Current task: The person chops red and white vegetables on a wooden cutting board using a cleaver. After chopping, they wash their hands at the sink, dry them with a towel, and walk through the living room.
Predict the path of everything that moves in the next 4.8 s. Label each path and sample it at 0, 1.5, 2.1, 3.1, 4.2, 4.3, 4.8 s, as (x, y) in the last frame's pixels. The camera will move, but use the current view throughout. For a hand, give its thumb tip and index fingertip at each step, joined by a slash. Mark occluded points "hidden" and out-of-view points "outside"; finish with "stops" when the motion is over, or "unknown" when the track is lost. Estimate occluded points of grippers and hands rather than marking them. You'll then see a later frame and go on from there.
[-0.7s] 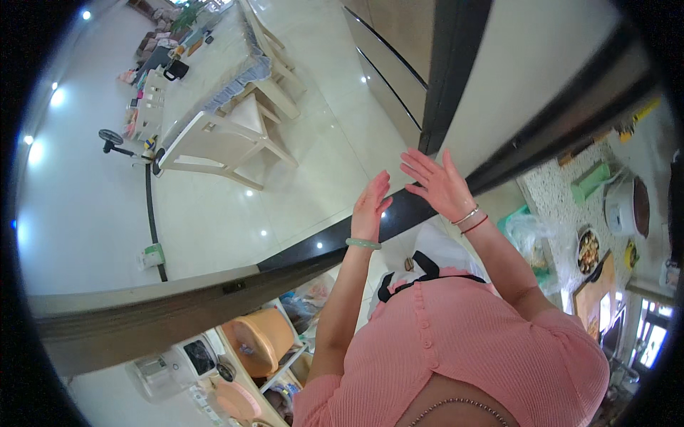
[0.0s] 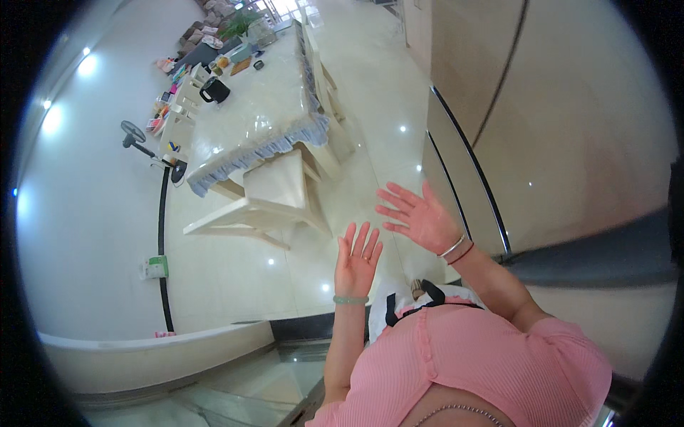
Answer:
left hand: (336, 239)/(354, 221) (328, 13)/(337, 11) outside outside outside outside outside
right hand: (426, 180)/(387, 186) outside/(358, 1) outside unknown

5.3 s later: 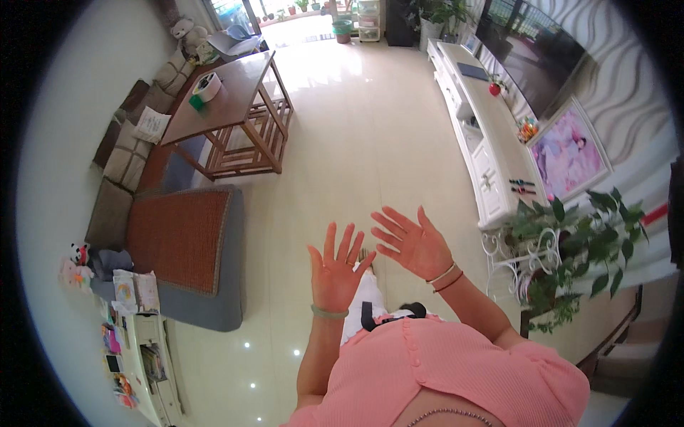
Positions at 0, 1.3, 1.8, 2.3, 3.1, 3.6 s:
left hand: (310, 245)/(335, 222) (344, 24)/(356, 22) (355, 1)/outside outside outside outside
right hand: (422, 206)/(384, 208) (375, 18)/(364, 20) outside/(362, 0) outside outside outside

